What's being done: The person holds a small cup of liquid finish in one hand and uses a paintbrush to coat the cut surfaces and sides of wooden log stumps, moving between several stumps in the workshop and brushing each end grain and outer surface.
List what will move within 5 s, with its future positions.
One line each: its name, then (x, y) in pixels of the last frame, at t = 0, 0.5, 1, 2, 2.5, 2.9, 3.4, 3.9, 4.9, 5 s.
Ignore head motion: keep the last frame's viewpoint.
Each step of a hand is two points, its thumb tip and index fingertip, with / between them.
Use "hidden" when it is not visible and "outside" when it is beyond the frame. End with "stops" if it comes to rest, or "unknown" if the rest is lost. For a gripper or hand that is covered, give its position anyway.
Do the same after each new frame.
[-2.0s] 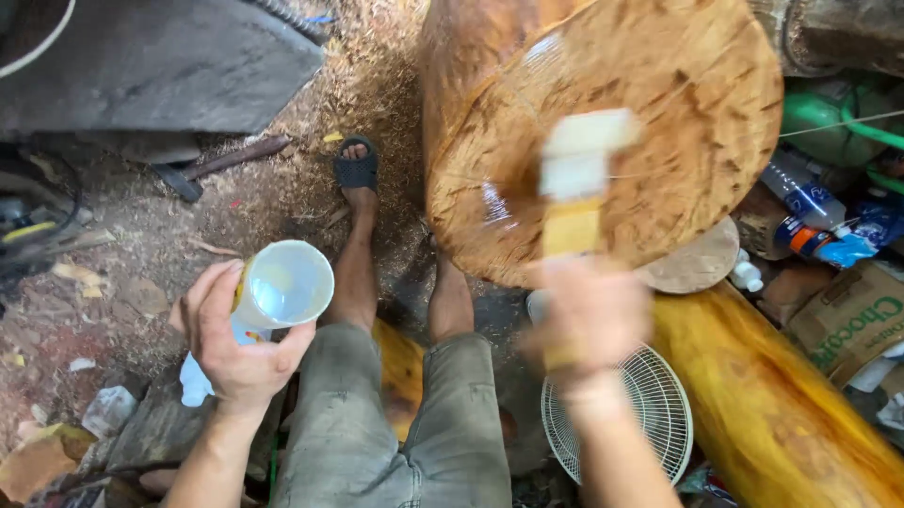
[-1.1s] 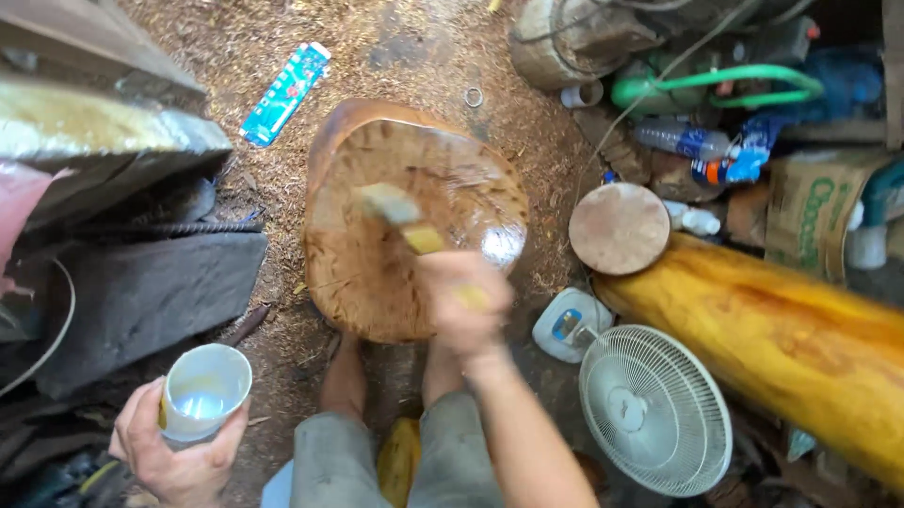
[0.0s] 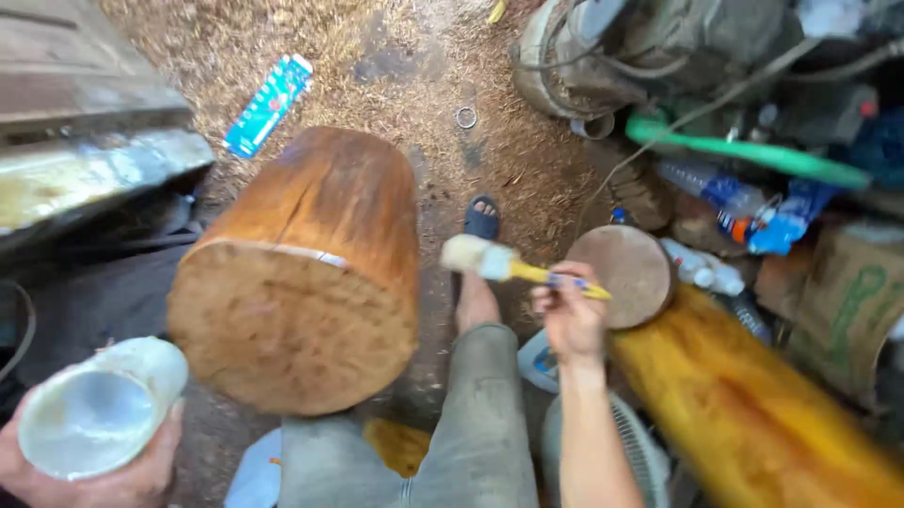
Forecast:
white plastic cup with yellow label: (102, 409) (240, 475) (388, 459) (485, 253) (468, 286) (476, 298) (480, 286) (482, 284) (498, 256) (483, 242)
yellow-handled paintbrush: (520, 270) (450, 153) (453, 199) (500, 215) (445, 174) (461, 229) (449, 168) (449, 175) (394, 115) (426, 106)
left hand: (166, 415)/(86, 385) (339, 475)/(308, 452) (417, 486)/(402, 463) (505, 254)/(456, 244) (492, 282)/(446, 290) (502, 301)/(463, 303) (502, 283)/(460, 287) (504, 280)/(462, 286) (522, 244)/(475, 260) (509, 227)/(462, 246)
right hand: (567, 282)/(562, 273) (456, 162)/(453, 157) (490, 165)/(479, 165) (512, 222)/(506, 216) (459, 175)/(454, 173) (492, 227)/(485, 229) (464, 168)/(460, 164) (459, 177)/(454, 172) (404, 100)/(400, 101) (430, 81)/(432, 84)

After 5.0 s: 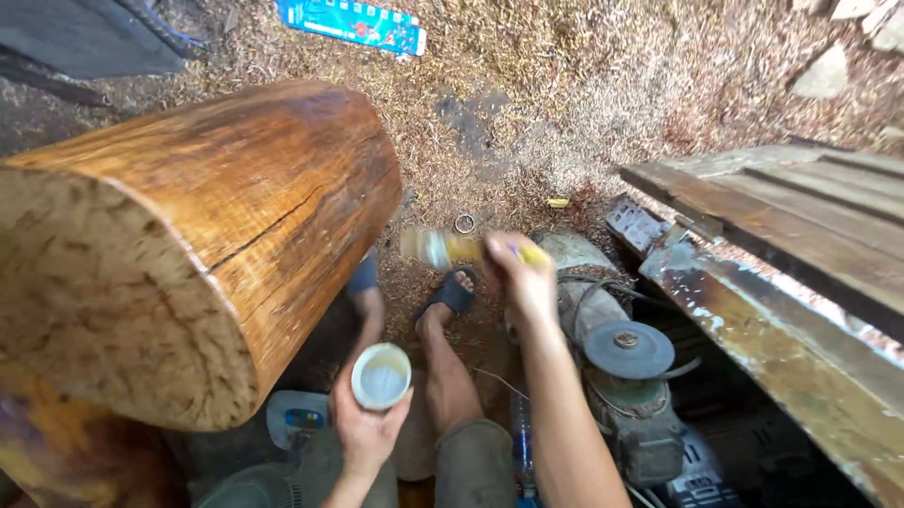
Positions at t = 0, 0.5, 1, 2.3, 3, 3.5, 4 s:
white plastic cup with yellow label: (381, 377) (423, 303) (416, 290) (428, 271) (394, 276) (401, 290) (405, 290)
yellow-handled paintbrush: (469, 250) (452, 307) (419, 170) (479, 237) (410, 225) (411, 203) (446, 198)
left hand: (411, 391)/(365, 359) (454, 322)/(397, 285) (444, 300)/(397, 280) (445, 284)/(403, 250) (423, 286)/(376, 273) (428, 298)/(382, 286) (431, 295)/(387, 283)
right hand: (493, 245)/(490, 242) (444, 318)/(439, 307) (435, 178)/(431, 172) (490, 243)/(486, 238) (440, 225)/(437, 220) (429, 220)/(424, 220) (455, 205)/(453, 203)

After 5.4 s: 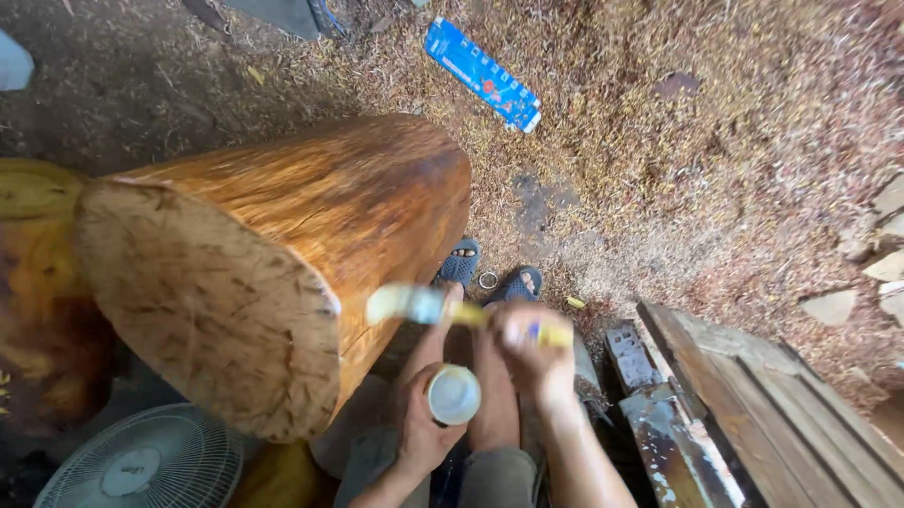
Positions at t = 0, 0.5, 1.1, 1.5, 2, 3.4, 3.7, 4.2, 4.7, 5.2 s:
white plastic cup with yellow label: (452, 394) (452, 431) (486, 374) (571, 295) (596, 207) (555, 253) (569, 232) (778, 272) outside hidden
yellow-handled paintbrush: (468, 313) (515, 212) (671, 495) (600, 346) (430, 176) (463, 142) (474, 194) outside hidden hidden
left hand: (468, 410)/(445, 370) (471, 448)/(431, 396) (517, 401)/(461, 333) (586, 338)/(536, 260) (614, 235)/(568, 214) (545, 267)/(533, 252) (554, 267)/(537, 235) unknown
right hand: (511, 334)/(511, 327) (553, 205)/(547, 206) outside (593, 379)/(587, 355) (464, 161)/(455, 158) (491, 132)/(483, 130) (480, 208)/(474, 198) outside unknown

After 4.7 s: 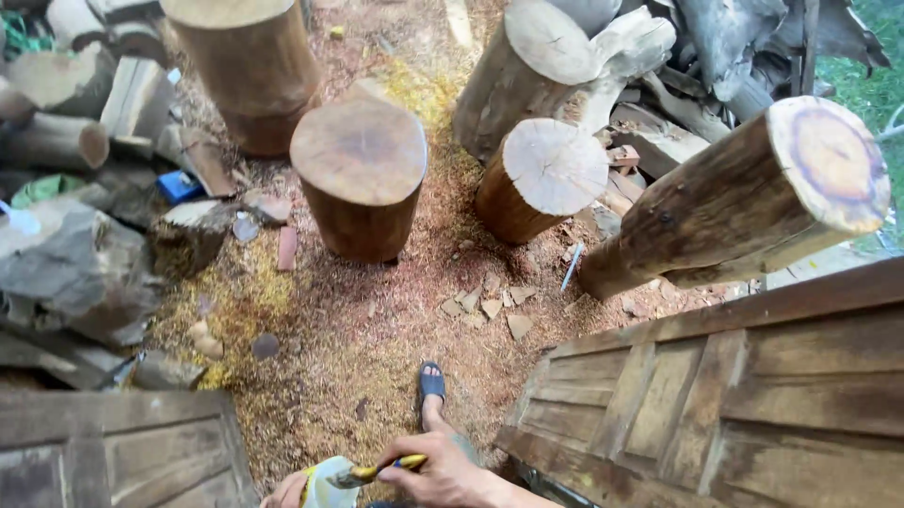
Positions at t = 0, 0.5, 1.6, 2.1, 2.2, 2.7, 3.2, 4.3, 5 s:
white plastic cup with yellow label: (390, 417) (396, 320) (320, 148) (339, 141) (333, 145) (292, 150) (284, 155) (302, 145) (301, 121)
yellow-handled paintbrush: (377, 470) (425, 307) (399, 152) (415, 153) (432, 147) (439, 130) (398, 151) (409, 180) (384, 118)
right hand: (385, 473)/(386, 460) (416, 321)/(413, 313) (426, 144)/(420, 146) (431, 150)/(429, 150) (447, 142)/(446, 142) (449, 131)/(448, 128) (411, 154)/(404, 148) (421, 182)/(414, 178) (393, 122)/(389, 118)

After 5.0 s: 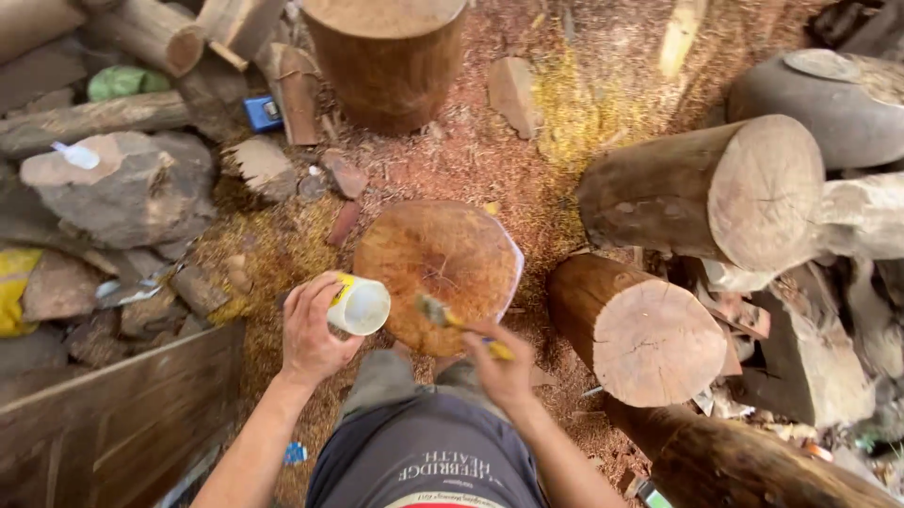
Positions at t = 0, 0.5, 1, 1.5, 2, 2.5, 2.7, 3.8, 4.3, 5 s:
white plastic cup with yellow label: (356, 303) (420, 296) (284, 224) (250, 220) (246, 213) (254, 220) (259, 219) (246, 219) (264, 221) (300, 229)
yellow-handled paintbrush: (460, 325) (431, 335) (451, 270) (395, 238) (445, 229) (460, 274) (360, 282) (349, 266) (430, 267) (359, 299)
left hand: (363, 322)/(338, 281) (417, 315)/(407, 284) (279, 248)/(271, 202) (244, 243)/(240, 193) (238, 236)/(233, 186) (247, 242)/(244, 193) (249, 242)/(249, 193) (238, 241)/(236, 192) (252, 244)/(256, 194) (292, 244)/(300, 202)
right hand: (466, 338)/(467, 327) (417, 332)/(422, 324) (458, 289)/(462, 283) (405, 256)/(406, 247) (440, 243)/(441, 240) (451, 287)/(449, 287) (360, 300)/(359, 294) (362, 290)/(349, 279) (423, 288)/(424, 288) (347, 319)/(350, 310)

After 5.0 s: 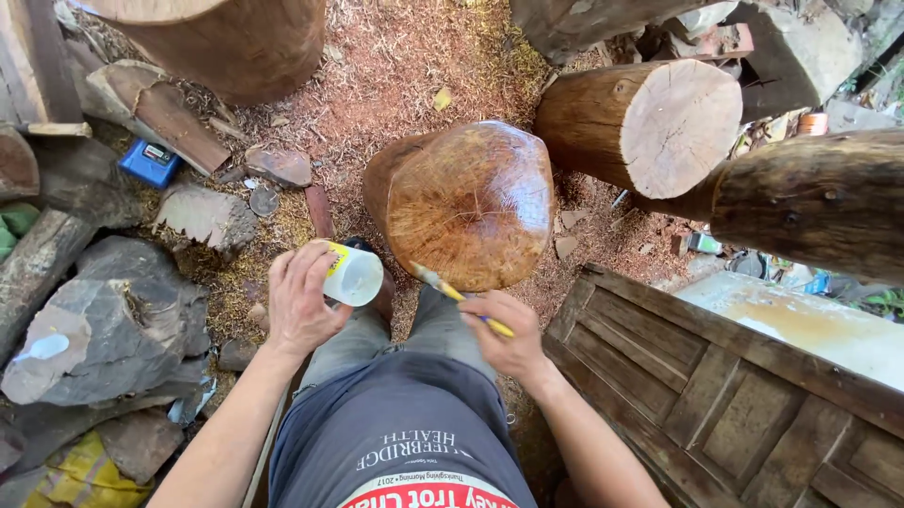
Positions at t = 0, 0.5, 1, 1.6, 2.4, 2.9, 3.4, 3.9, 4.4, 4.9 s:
white plastic cup with yellow label: (349, 274) (412, 268) (342, 248) (321, 257) (305, 257) (312, 263) (304, 271) (297, 276) stops
yellow-handled paintbrush: (459, 298) (450, 296) (552, 237) (573, 274) (459, 318) (507, 293) (528, 254) (592, 232) (439, 268) (400, 262)
left hand: (349, 291)/(332, 252) (408, 289)/(407, 250) (339, 270)/(326, 229) (322, 282)/(304, 237) (307, 281)/(286, 237) (312, 286)/(292, 243) (308, 295)/(283, 252) (303, 302)/(272, 261) (302, 304)/(271, 264) (298, 299)/(263, 261)
right hand: (463, 322)/(461, 314) (440, 298)/(441, 289) (537, 251)/(535, 249) (560, 279)/(559, 281) (468, 330)/(465, 329) (501, 304)/(499, 305) (517, 269)/(514, 273) (580, 240)/(577, 233) (447, 277)/(446, 271) (408, 281)/(407, 279)

